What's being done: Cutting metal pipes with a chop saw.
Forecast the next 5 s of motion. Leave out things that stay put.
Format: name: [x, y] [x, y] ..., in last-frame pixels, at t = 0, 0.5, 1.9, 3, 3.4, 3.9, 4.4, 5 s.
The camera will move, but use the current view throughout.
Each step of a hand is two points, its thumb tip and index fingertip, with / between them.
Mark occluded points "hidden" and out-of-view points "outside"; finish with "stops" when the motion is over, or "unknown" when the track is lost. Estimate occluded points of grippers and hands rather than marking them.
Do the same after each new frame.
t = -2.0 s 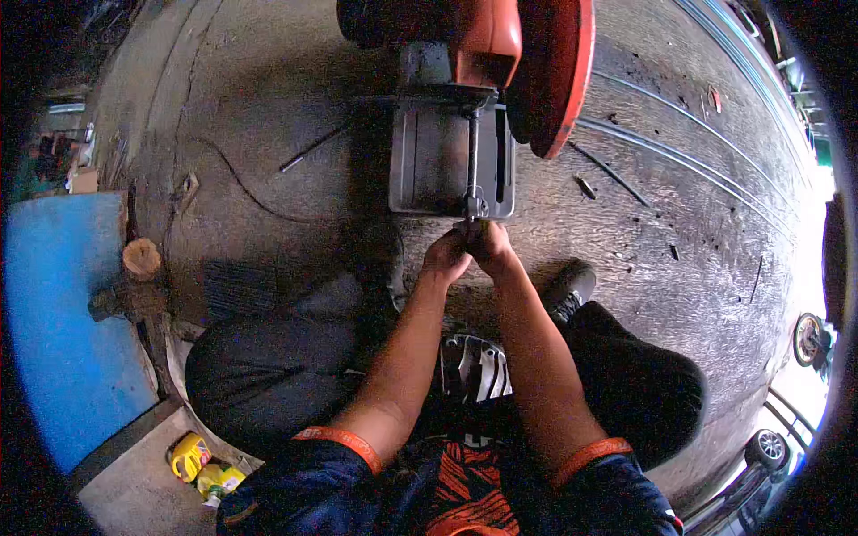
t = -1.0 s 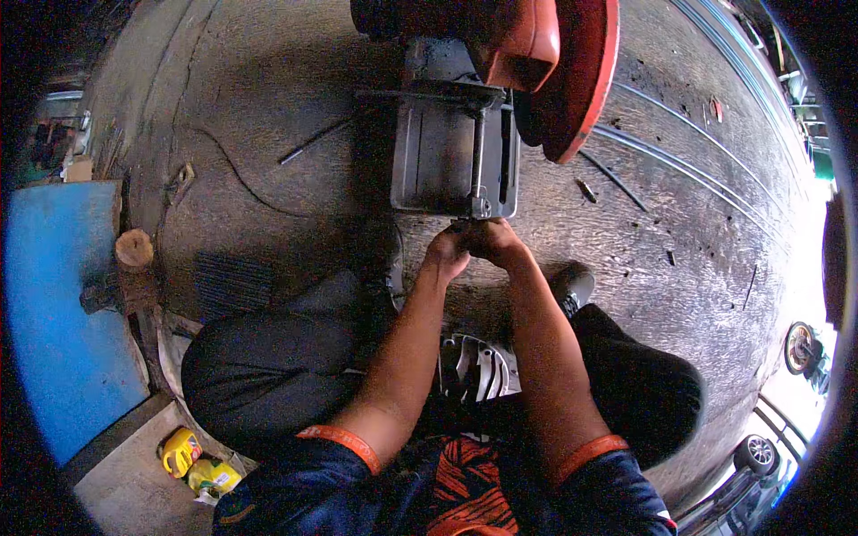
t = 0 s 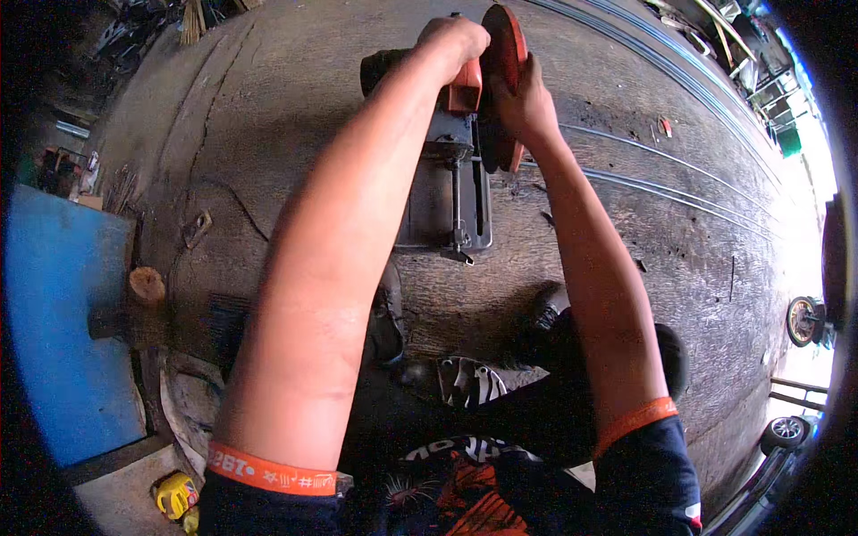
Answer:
red chop saw: [466, 83] [465, 61] [463, 102] [466, 114] stops
left hand: [482, 43]/[479, 53] [490, 10]/[469, 30] [475, 82]/[451, 63] [479, 131]/[444, 95] [476, 137]/[443, 99] [475, 145]/[442, 106] [474, 151]/[439, 109] [477, 153]/[443, 111]
right hand: [500, 76]/[519, 58] [507, 31]/outside [502, 115]/[525, 79] [504, 152]/[523, 114] [502, 157]/[521, 122] [501, 164]/[520, 130] [498, 166]/[518, 135] [495, 168]/[517, 137]

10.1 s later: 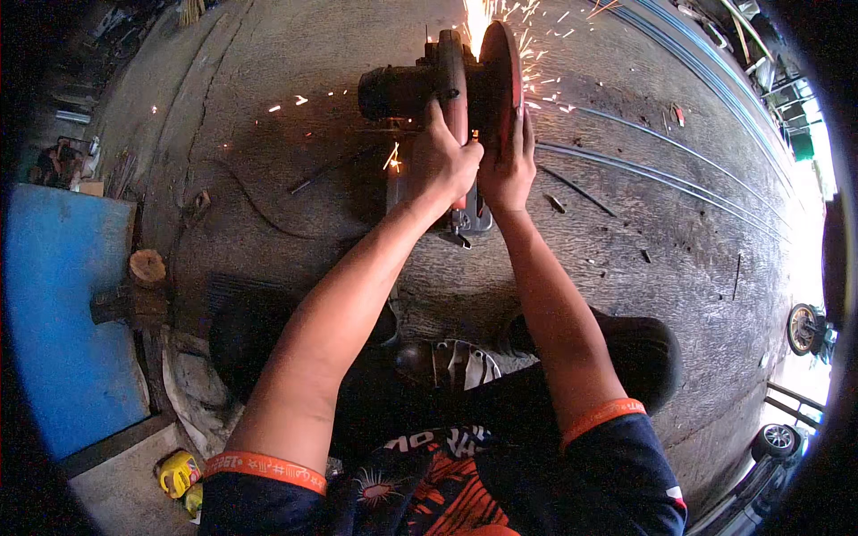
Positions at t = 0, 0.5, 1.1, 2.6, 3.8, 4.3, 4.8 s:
left hand: [470, 139]/[433, 98] [471, 136]/[436, 93] [470, 136]/[436, 96] [473, 148]/[455, 152] stops

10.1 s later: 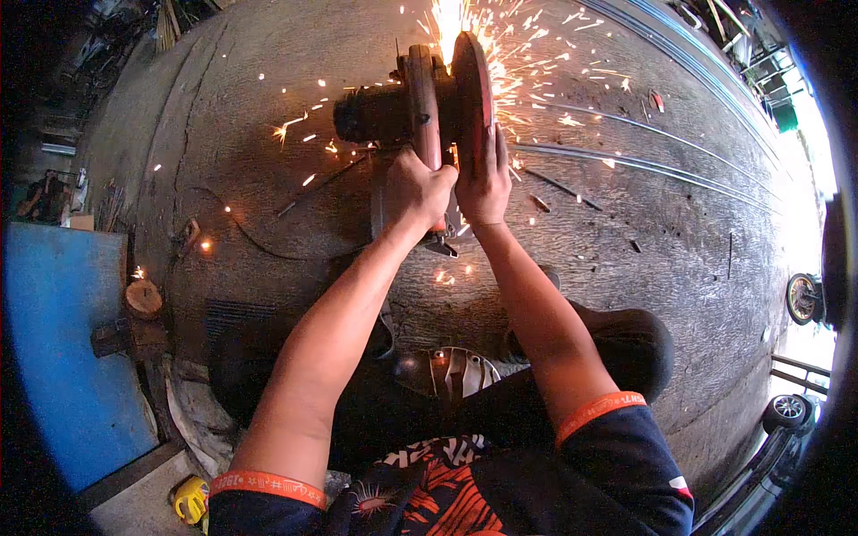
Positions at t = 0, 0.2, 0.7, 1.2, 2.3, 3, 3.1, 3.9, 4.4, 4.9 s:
red chop saw: [433, 115] [433, 116] [431, 117] [432, 118] [432, 125] [433, 88] [432, 90] [433, 92] [432, 97] [430, 98]
left hand: [445, 164]/[427, 160] [448, 165]/[431, 162] [446, 169]/[429, 166] [446, 167]/[428, 157] [446, 182]/[430, 174] [449, 56]/[446, 58] [448, 58]/[445, 59] stops
right hand: [461, 159]/[494, 125] [460, 156]/[494, 124] [462, 159]/[495, 125] [462, 160]/[495, 126] [463, 174]/[492, 141] [463, 260]/[443, 262] [458, 250]/[439, 250] [413, 261]/[430, 261] [392, 297]/[400, 288] [399, 302]/[407, 296]

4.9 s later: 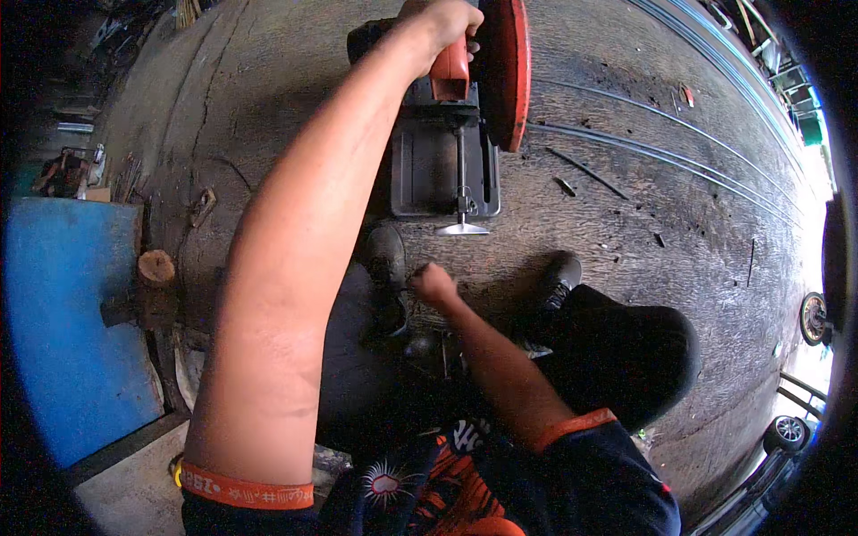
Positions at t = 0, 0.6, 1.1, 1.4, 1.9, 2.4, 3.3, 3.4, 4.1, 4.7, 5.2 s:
vise screw handle: [463, 229] [461, 230] [461, 235] [463, 240] [463, 240] [467, 245] [467, 248] [467, 248] [485, 231] stops
thin metal pipes: [429, 111] [429, 111] [429, 111] [429, 111] [429, 111] [429, 111] [429, 111] [429, 111] [410, 115] [337, 117] [214, 246]
left hand: [475, 21]/[470, 31] [474, 23]/[467, 32] [431, 165]/[430, 169] [363, 103]/[371, 74] [441, 2]/outside [453, 169]/[453, 169] [457, 174]/[457, 172] [457, 174]/[457, 172] [404, 131]/[401, 138] [346, 137]/[348, 142] [325, 180]/[336, 177]
right hand: [415, 279]/[424, 273] [435, 255]/[440, 248] [467, 236]/[477, 228] [429, 270]/[434, 260] [444, 255]/[448, 247] [461, 254]/[463, 249] [469, 242]/[471, 246] [469, 242]/[472, 246] [415, 149]/[420, 150] [381, 144]/[378, 146] [390, 164]/[381, 171]

